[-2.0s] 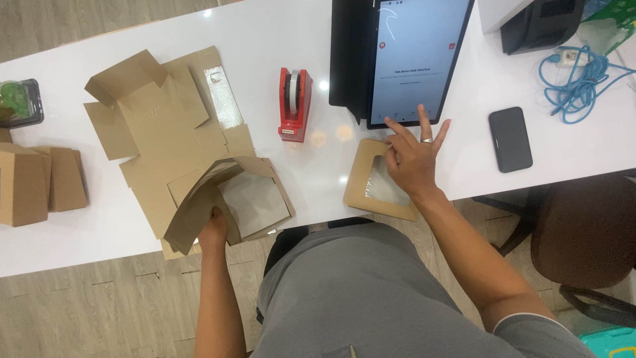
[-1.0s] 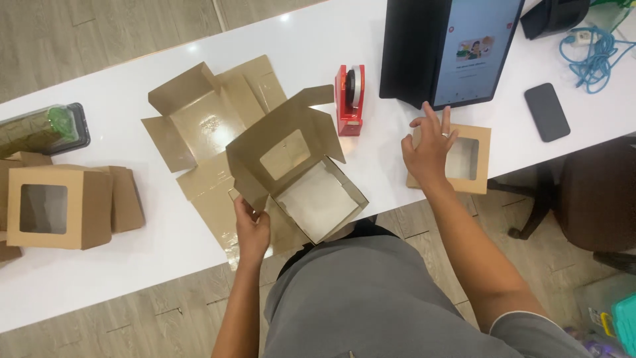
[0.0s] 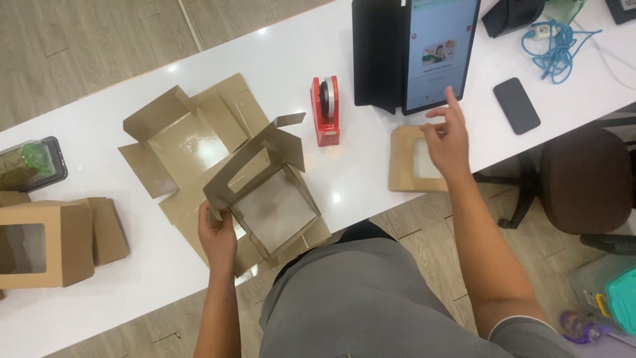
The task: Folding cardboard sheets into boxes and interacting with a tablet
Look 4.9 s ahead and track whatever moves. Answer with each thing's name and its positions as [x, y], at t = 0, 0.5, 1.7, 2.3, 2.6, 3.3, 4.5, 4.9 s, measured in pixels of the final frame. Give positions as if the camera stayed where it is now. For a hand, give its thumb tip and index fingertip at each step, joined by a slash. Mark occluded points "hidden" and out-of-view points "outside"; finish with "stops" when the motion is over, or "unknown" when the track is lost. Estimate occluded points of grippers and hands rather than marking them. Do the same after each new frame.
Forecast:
kraft cardboard box with window lid: [264, 194] [261, 199] [264, 193] [260, 192] [261, 191] [328, 202] [250, 237] [242, 235]
left hand: [227, 212]/[224, 197] [233, 207]/[226, 207] [219, 215]/[214, 212] [210, 210]/[203, 207] [203, 209]/[205, 214] [285, 218]/[285, 215] [215, 241]/[215, 231] [203, 233]/[205, 222]
right hand: [429, 130]/[426, 118] [465, 32]/[468, 30] [434, 57]/[435, 52] [494, 57]/[494, 45] [447, 57]/[445, 56] [322, 210]/[320, 199] [239, 235]/[242, 230] [221, 239]/[219, 236]

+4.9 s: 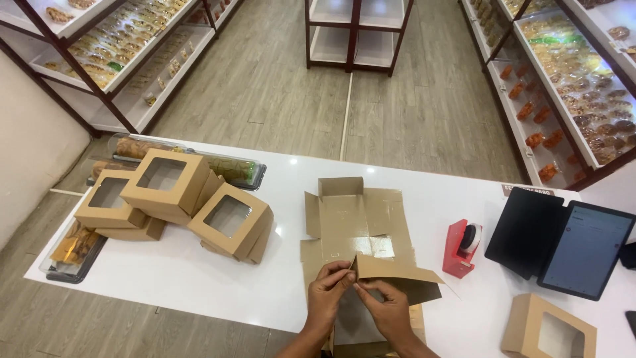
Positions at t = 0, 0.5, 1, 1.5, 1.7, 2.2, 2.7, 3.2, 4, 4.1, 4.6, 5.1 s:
kraft cardboard box with window lid: [378, 296] [405, 292] [436, 290] [426, 291] [414, 283] [372, 276] [341, 273] [361, 282] [376, 280] [375, 281] [380, 282] [384, 282]
left hand: [353, 276]/[355, 269] [378, 268]/[378, 261] [408, 282]/[407, 268] [409, 304]/[400, 276] [386, 300]/[378, 270] [329, 290]/[318, 254] [305, 249]/[304, 224] [335, 260]/[331, 250] [340, 262]/[338, 256] [341, 264]/[337, 258] [347, 261]/[344, 255] [352, 261]/[349, 254]
right hand: [356, 290]/[356, 287] [384, 277]/[384, 273] [403, 292]/[400, 284] [397, 285]/[395, 285] [386, 274]/[385, 276] [334, 292]/[331, 270] [381, 311]/[376, 299] [360, 305]/[364, 290] [599, 280]/[606, 272] [599, 272]/[612, 268] [582, 277]/[626, 275] [570, 289]/[599, 284]

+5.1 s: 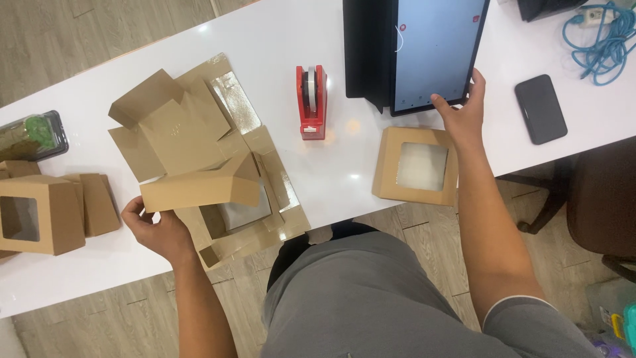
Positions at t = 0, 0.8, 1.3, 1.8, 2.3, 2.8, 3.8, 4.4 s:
kraft cardboard box with window lid: [219, 197] [219, 196] [220, 180] [186, 195] [166, 229] [153, 232] [197, 191] [190, 209]
left hand: [159, 202]/[147, 199] [166, 202]/[153, 199] [232, 208]/[230, 199] [211, 199]/[221, 185] [158, 213]/[164, 213] [182, 234]/[179, 230] [227, 201]/[234, 201] [225, 199]/[216, 188]
right hand: [434, 94]/[469, 68] [452, 91]/[445, 83] [281, 191]/[282, 142] [231, 183]/[221, 169] [211, 204]/[193, 175] [196, 233]/[226, 182] [240, 199]/[242, 145] [231, 199]/[214, 157]

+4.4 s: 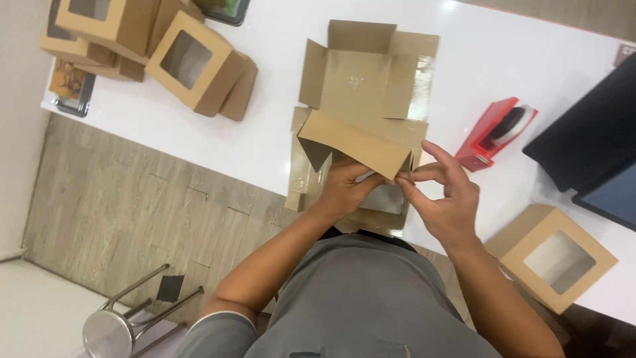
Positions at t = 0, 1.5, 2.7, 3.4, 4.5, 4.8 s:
kraft cardboard box with window lid: [356, 164] [359, 172] [336, 154] [332, 149] [308, 174] [293, 178]
left hand: [388, 176]/[392, 163] [317, 187]/[345, 182] [314, 175]/[295, 145] [309, 160]/[309, 134] [239, 190]/[267, 181] [235, 193]/[276, 196]
right hand: [399, 181]/[426, 140] [423, 192]/[420, 175] [355, 179]/[381, 151] [355, 146]/[370, 144] [338, 207]/[367, 174] [314, 208]/[348, 176]

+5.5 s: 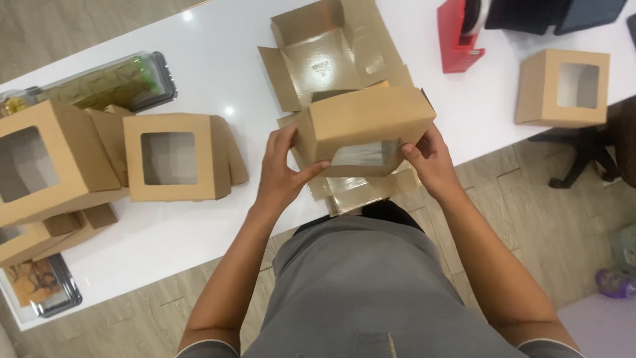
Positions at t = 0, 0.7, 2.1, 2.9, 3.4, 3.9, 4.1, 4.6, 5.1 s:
kraft cardboard box with window lid: [363, 131] [356, 157] [339, 157] [354, 153] [433, 144] [433, 168] [440, 167] [335, 280] [386, 268]
left hand: [329, 165]/[297, 121] [325, 165]/[308, 150] [308, 128]/[299, 117] [322, 146]/[300, 129] [392, 135]/[369, 105] [407, 177]/[362, 152] [414, 202]/[357, 173] [324, 312]/[296, 280] [356, 305]/[328, 268]
right hand: [400, 142]/[406, 118] [383, 146]/[390, 152] [369, 145]/[366, 121] [369, 186]/[387, 153] [468, 150]/[483, 114] [473, 169]/[462, 122] [480, 173]/[477, 127] [372, 293]/[366, 232] [423, 277]/[423, 224]

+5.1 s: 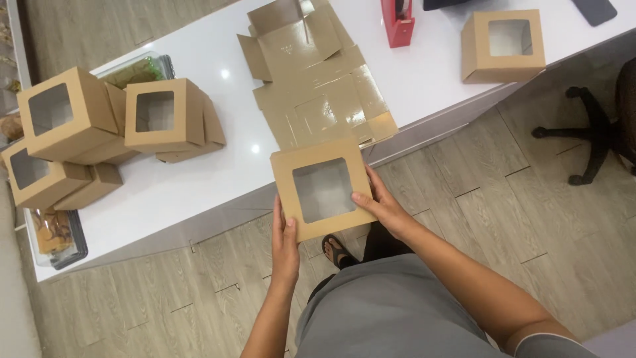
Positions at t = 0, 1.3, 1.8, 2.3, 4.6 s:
kraft cardboard box with window lid: [322, 189] [502, 55] [391, 87] [313, 89] [315, 89]
left hand: [288, 214]/[274, 195] [496, 48]/[456, 60] [376, 102]/[340, 98] [306, 109]/[269, 94] [322, 123]/[313, 103]
right hand: [350, 189]/[361, 157] [524, 73]/[528, 74] [426, 96]/[419, 83] [441, 55]/[431, 64] unknown

